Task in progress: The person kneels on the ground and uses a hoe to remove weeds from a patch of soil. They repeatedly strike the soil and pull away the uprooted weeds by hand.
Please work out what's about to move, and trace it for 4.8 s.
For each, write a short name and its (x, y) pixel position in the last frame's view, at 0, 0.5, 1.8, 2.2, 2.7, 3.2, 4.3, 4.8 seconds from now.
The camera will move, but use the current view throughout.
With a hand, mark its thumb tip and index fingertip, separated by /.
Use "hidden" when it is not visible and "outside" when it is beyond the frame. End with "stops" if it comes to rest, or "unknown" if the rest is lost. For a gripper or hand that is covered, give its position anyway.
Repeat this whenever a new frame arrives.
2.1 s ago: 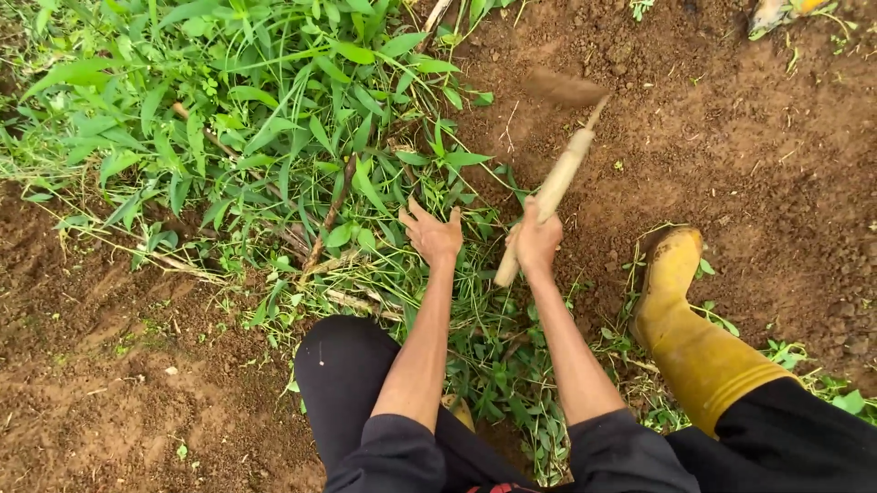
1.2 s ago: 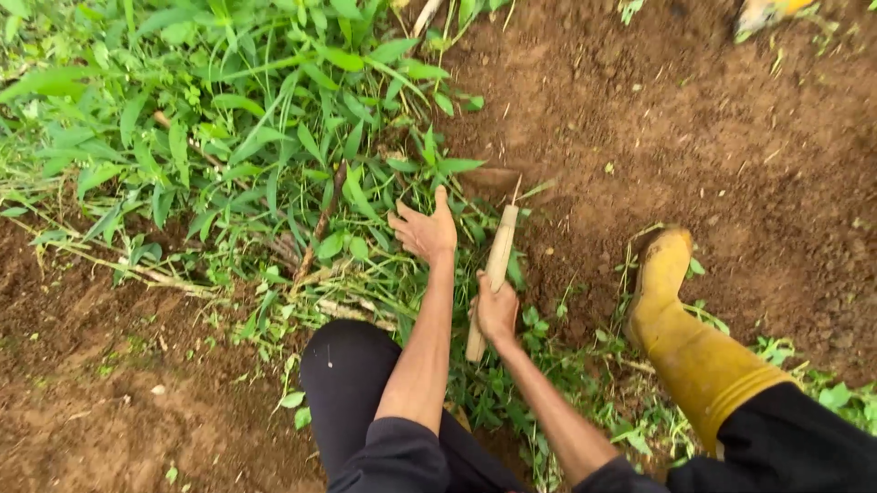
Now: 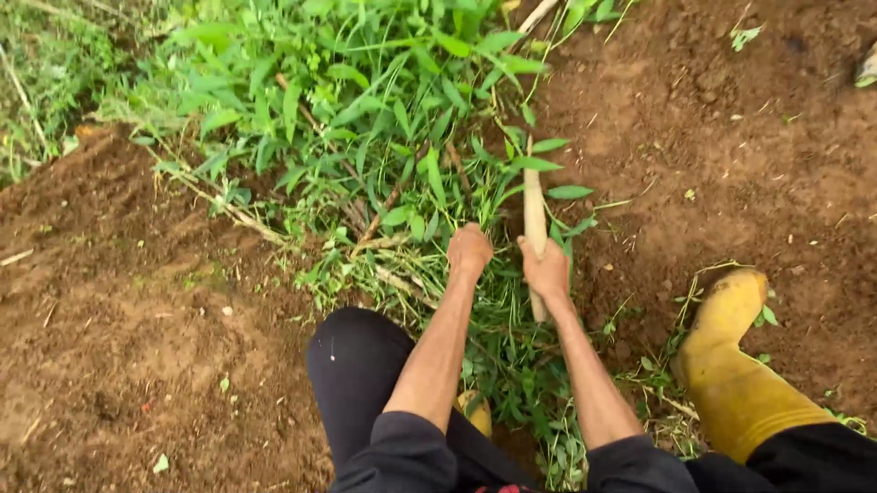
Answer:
hand hoe with wooden handle: (534, 205) (537, 197) (540, 216) (567, 168) (556, 206) (507, 243) (518, 247) (593, 178)
long leafy weed stem: (528, 157) (544, 163) (539, 187) (621, 122) (578, 177) (551, 181) (554, 210) (627, 106)
left hand: (484, 245)/(479, 249) (483, 251)/(480, 257) (500, 228)/(488, 246) (495, 243)/(486, 261) (475, 214)/(478, 233) (438, 218)/(416, 225) (453, 204)/(428, 214) (463, 218)/(440, 220)
right hand: (519, 241)/(528, 250) (526, 241)/(527, 252) (532, 261)/(549, 268) (538, 210)/(529, 229) (540, 246)/(547, 257) (483, 276)/(485, 294) (494, 280)/(497, 297) (558, 221)/(554, 228)

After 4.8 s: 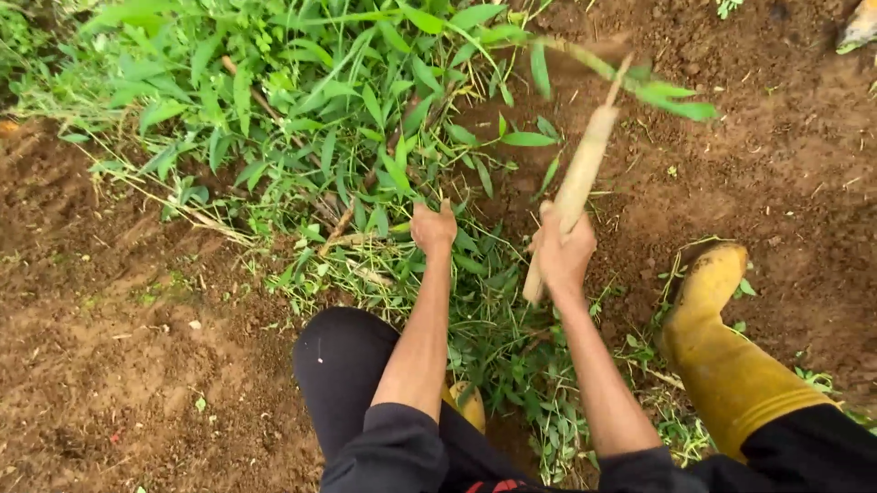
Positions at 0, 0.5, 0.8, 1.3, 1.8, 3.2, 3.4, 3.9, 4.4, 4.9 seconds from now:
hand hoe with wooden handle: (586, 157) (496, 233) (500, 226) (625, 162) (456, 200) (468, 228) (506, 153) (491, 209) (566, 138) (494, 165)
brown wooden stick: (367, 183) (367, 183) (367, 183) (367, 183) (367, 183) (367, 183) (367, 183) (350, 229) (334, 234) (344, 224)
long leafy weed stem: (617, 75) (524, 164) (516, 157) hidden hidden (577, 49) stops
left hand: (447, 203)/(422, 207) (438, 212)/(431, 226) (447, 212)/(438, 227) (445, 215)/(424, 220) (393, 203)/(380, 207) (417, 224)/(410, 231) (420, 224)/(413, 232) (412, 237)/(407, 243) (427, 191)/(372, 161) (438, 201)/(401, 188)
right hand: (551, 206)/(547, 213) (481, 270)/(481, 282) (485, 268)/(498, 279) (598, 183)/(582, 197) (441, 243)/(450, 245) (468, 273)/(482, 267) (499, 211)/(508, 210) (475, 254)/(494, 260) (554, 202)/(561, 206) (483, 212)/(493, 218)

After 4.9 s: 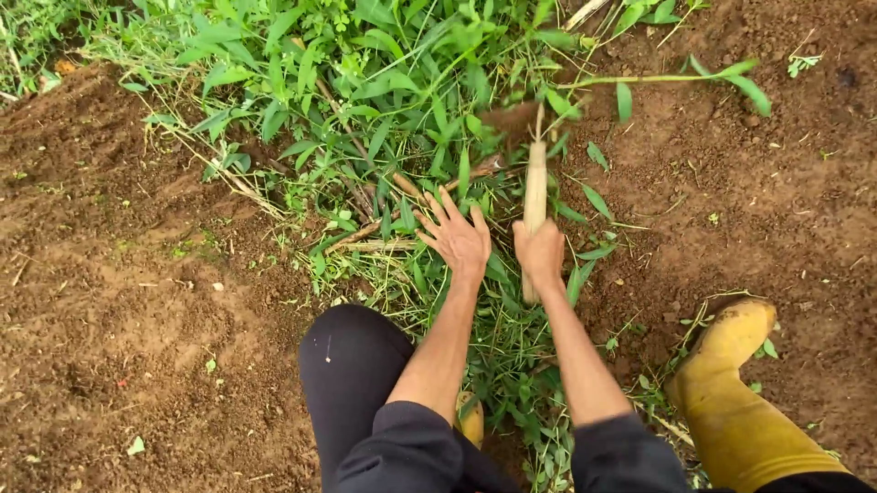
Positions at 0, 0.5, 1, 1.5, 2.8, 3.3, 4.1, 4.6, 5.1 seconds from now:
hand hoe with wooden handle: (536, 183) (653, 124) (552, 198) (551, 180) (543, 196) (545, 221) (547, 208) (519, 195) (565, 160)
brown wooden stick: (411, 208) (411, 206) (410, 209) (416, 208) (421, 250) (419, 249) (413, 248) stops
left hand: (475, 209)/(440, 190) (476, 214)/(439, 190) (473, 224)/(444, 184) (478, 216)/(447, 181) (467, 238)/(460, 239) (471, 236)/(465, 243) (465, 235)/(461, 242) (464, 236)/(460, 242) (475, 229)/(454, 216)
right hand: (517, 227)/(525, 235) (593, 169)/(591, 180) (532, 236)/(539, 244) (536, 210)/(531, 232) (527, 226)/(531, 238) (540, 256)/(536, 268) (535, 248)/(537, 267) (506, 236)/(517, 249) (548, 217)/(548, 229)

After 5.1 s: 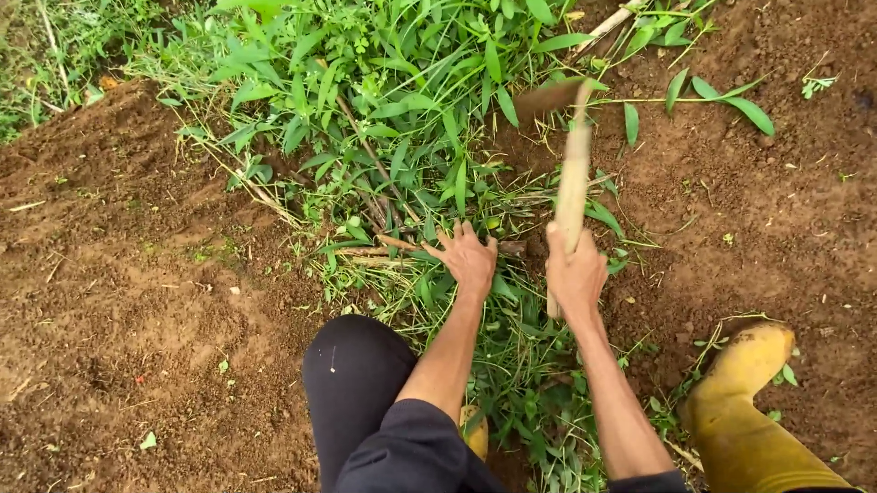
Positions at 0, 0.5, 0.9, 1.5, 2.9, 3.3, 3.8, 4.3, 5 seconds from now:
hand hoe with wooden handle: (574, 175) (494, 232) (561, 145) (523, 252) (677, 232) (581, 279) (553, 305) (641, 250) (537, 226)
long leafy weed stem: (658, 100) (658, 100) (658, 100) (658, 100) (658, 100) (614, 208) (587, 268) (550, 227) (559, 232)
bunch of green weeds: hidden (456, 201) (456, 201) (469, 209) (509, 217) (463, 263) (511, 325) stops
left hand: (487, 240)/(467, 227) (473, 244)/(459, 226) (474, 239)/(451, 228) (476, 189)/(457, 168) (508, 239)/(512, 246) (447, 250)/(441, 250) (566, 223)/(605, 205) (509, 233)/(507, 238) (503, 247)/(500, 251)
right hand: (557, 230)/(557, 241) (488, 270)/(504, 286) (542, 199)/(541, 210) (526, 293)/(531, 311) (641, 268)/(631, 282) (559, 307)/(540, 318) (533, 333)/(520, 350) (606, 278)/(590, 289) (531, 258)/(529, 279)

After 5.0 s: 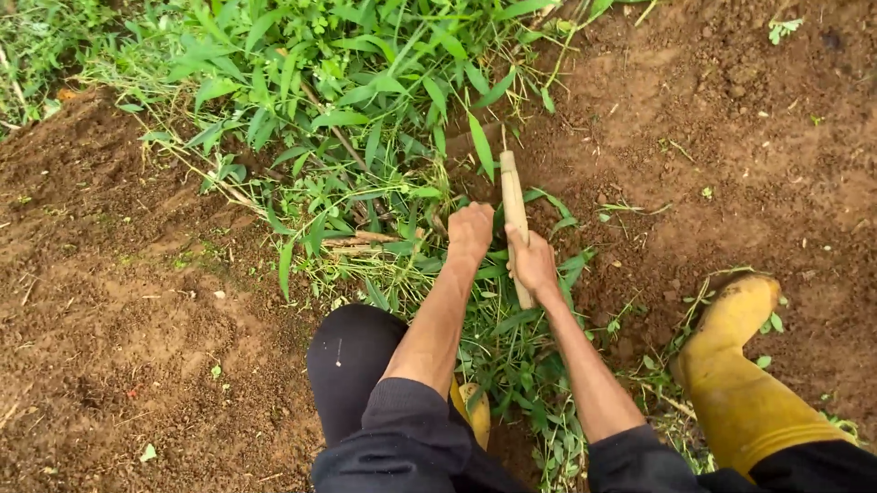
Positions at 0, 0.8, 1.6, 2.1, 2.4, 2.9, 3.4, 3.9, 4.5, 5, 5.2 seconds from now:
hand hoe with wooden handle: (513, 194) (546, 305) (561, 331) (549, 220) (557, 256) (532, 236) (517, 247) (528, 242) (571, 197) (550, 215) (587, 197)
left hand: (483, 220)/(480, 224) (520, 174)/(514, 186) (504, 260)/(491, 256) (499, 237)/(489, 244) (494, 229)/(493, 251) (492, 236)/(489, 258) (486, 232)/(485, 249) (488, 233)/(493, 254) (494, 230)/(495, 247) (482, 224)/(481, 223) (484, 228)/(489, 229)
right hand: (509, 227)/(510, 249) (529, 344)/(520, 354) (543, 359)/(531, 379) (538, 259)/(538, 282) (547, 293)/(544, 318) (521, 276)/(519, 299) (503, 285)/(504, 307) (528, 279)/(546, 289) (552, 247)/(551, 258) (539, 258)/(539, 273) (560, 242)/(549, 254)

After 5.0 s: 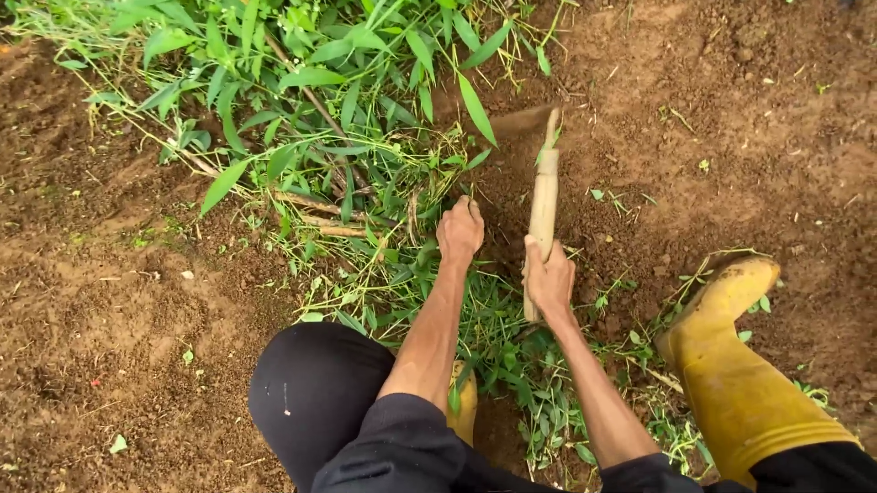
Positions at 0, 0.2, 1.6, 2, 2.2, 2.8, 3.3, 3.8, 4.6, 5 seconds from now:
hand hoe with wooden handle: (544, 196) (585, 177) (522, 155) (525, 177) (570, 135) (490, 200) (558, 189) (543, 232) (497, 160) (489, 165)
left hand: (471, 205)/(470, 202) (474, 208)/(479, 210) (487, 247)/(465, 238) (454, 200)/(452, 180) (449, 216)/(424, 202) (444, 209)/(414, 181) (459, 187)/(451, 194) (453, 187)/(446, 188) (454, 205)/(450, 209) (387, 220)/(394, 224)
right hand: (532, 241)/(531, 257) (555, 226)/(543, 238) (511, 206)/(506, 222) (525, 223)/(520, 240) (556, 193)/(542, 203) (490, 243)/(501, 257) (559, 233)/(554, 249) (527, 275)/(513, 292) (495, 209)/(494, 218) (494, 211)/(497, 226)

